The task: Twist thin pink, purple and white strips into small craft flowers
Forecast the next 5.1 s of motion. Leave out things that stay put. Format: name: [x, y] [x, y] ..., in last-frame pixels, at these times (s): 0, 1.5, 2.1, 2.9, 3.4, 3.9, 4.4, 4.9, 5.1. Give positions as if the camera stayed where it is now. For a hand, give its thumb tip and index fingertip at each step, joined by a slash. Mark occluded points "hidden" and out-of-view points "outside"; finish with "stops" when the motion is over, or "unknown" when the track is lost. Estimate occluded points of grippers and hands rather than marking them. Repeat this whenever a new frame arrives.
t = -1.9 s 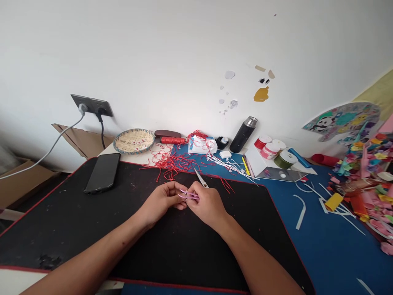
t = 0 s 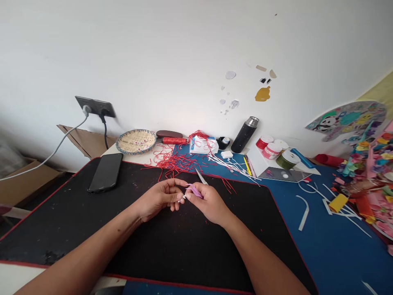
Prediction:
right hand: [186, 194]/[188, 200] [189, 188]/[189, 192] [191, 188]/[190, 190] [189, 191]/[187, 190] [188, 189]/[188, 191] [189, 188]/[188, 188] [189, 194]/[187, 196] stops

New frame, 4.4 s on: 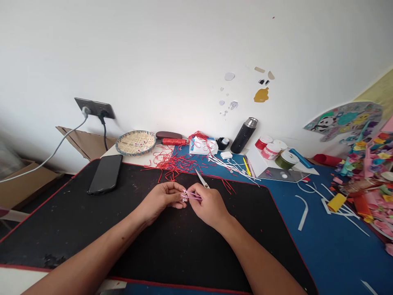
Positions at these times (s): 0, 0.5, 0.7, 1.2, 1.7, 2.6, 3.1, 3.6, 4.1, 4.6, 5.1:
purple tweezers: [194, 196] [193, 197] [195, 196] [193, 199] [195, 194] [204, 183] [203, 182] [199, 185] [198, 186] [197, 186] [197, 192]
small pink and white craft flower: [184, 197] [184, 198] [184, 197] [183, 199] [185, 195] [174, 177] [173, 177] [186, 190] [187, 191] [187, 192] [186, 195]
left hand: [189, 196]/[187, 192] [188, 196]/[185, 193] [187, 195]/[185, 192] [188, 198]/[186, 195] [188, 194]/[186, 188] [175, 176]/[172, 172] [175, 174]/[171, 171] [189, 189]/[185, 185] [190, 190]/[186, 188] [190, 191]/[187, 188] [190, 196]/[187, 191]
right hand: [190, 195]/[188, 196] [190, 196]/[187, 198] [189, 195]/[186, 197] [189, 199]/[188, 199] [190, 194]/[188, 195] [196, 182]/[190, 180] [195, 182]/[189, 181] [189, 186]/[187, 189] [189, 188]/[187, 190] [189, 188]/[188, 190] [190, 193]/[187, 193]

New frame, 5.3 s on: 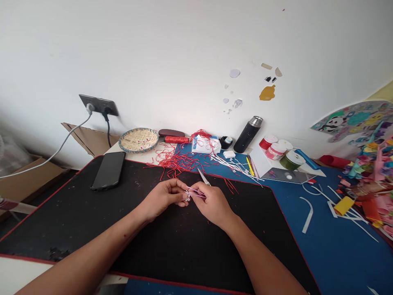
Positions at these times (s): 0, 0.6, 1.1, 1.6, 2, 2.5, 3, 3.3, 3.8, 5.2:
purple tweezers: [198, 193] [204, 185] [205, 181] [202, 183] stops
small pink and white craft flower: [188, 196] [181, 180] [173, 172] [182, 182] [187, 189] stops
left hand: [191, 196]/[188, 191] [183, 181]/[180, 177] [173, 172]/[170, 167] [182, 182]/[179, 176] [189, 189]/[187, 185] stops
right hand: [192, 193]/[189, 194] [196, 183]/[193, 184] [197, 181]/[193, 182] unknown

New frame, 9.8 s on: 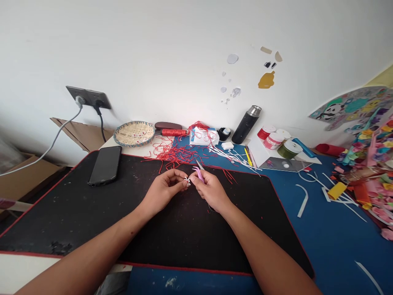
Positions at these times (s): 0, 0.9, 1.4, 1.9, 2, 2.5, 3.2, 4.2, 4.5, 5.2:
purple tweezers: [200, 174] [200, 175] [198, 179] [197, 182] [196, 183] [196, 188] [195, 189] [194, 191] [198, 182] [200, 176]
small pink and white craft flower: [188, 181] [188, 183] [187, 184] [187, 184] [187, 186] [186, 187] [186, 188] [185, 190] [187, 185] [188, 179]
left hand: [190, 182]/[187, 179] [191, 183]/[187, 179] [191, 185]/[188, 180] [190, 186]/[188, 180] [190, 187]/[188, 181] [189, 188]/[188, 184] [187, 190]/[187, 185] [188, 191]/[187, 186] [189, 187]/[187, 182] [186, 173]/[185, 176]
right hand: [191, 176]/[191, 181] [190, 179]/[191, 182] [190, 181]/[189, 181] [190, 183]/[189, 183] [190, 184]/[189, 184] [191, 187]/[190, 187] [191, 188]/[189, 189] [191, 190]/[189, 190] [190, 183]/[189, 183] [191, 179]/[195, 184]

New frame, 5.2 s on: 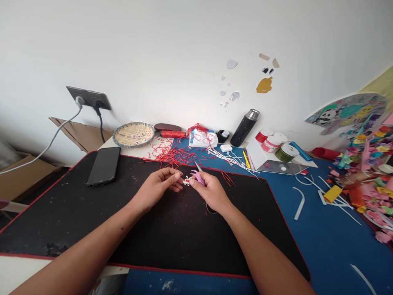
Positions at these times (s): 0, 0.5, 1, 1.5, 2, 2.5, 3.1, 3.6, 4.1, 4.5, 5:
purple tweezers: [199, 178] [197, 179] [196, 180] [196, 179] [197, 178] [195, 181] [191, 187] [182, 191] [177, 196] [173, 202] [178, 201]
small pink and white craft flower: [187, 181] [186, 183] [185, 184] [185, 183] [182, 180] [131, 140] hidden hidden hidden hidden hidden
left hand: [185, 175]/[183, 177] [188, 185]/[186, 181] [188, 187]/[186, 181] [187, 187]/[186, 181] [185, 183]/[183, 177] [140, 140]/[131, 140] [126, 141]/[125, 141] [183, 143]/[184, 144] [219, 155]/[220, 155] [222, 152]/[222, 154] [204, 150]/[199, 154]
right hand: [190, 180]/[193, 186] [189, 181]/[192, 187] [188, 183]/[197, 189] [188, 181]/[195, 188] [188, 180]/[191, 187] [187, 182]/[191, 190] [184, 188]/[187, 193] [177, 196]/[177, 192] [175, 199]/[172, 193] [176, 199]/[174, 192] [180, 192]/[178, 193]

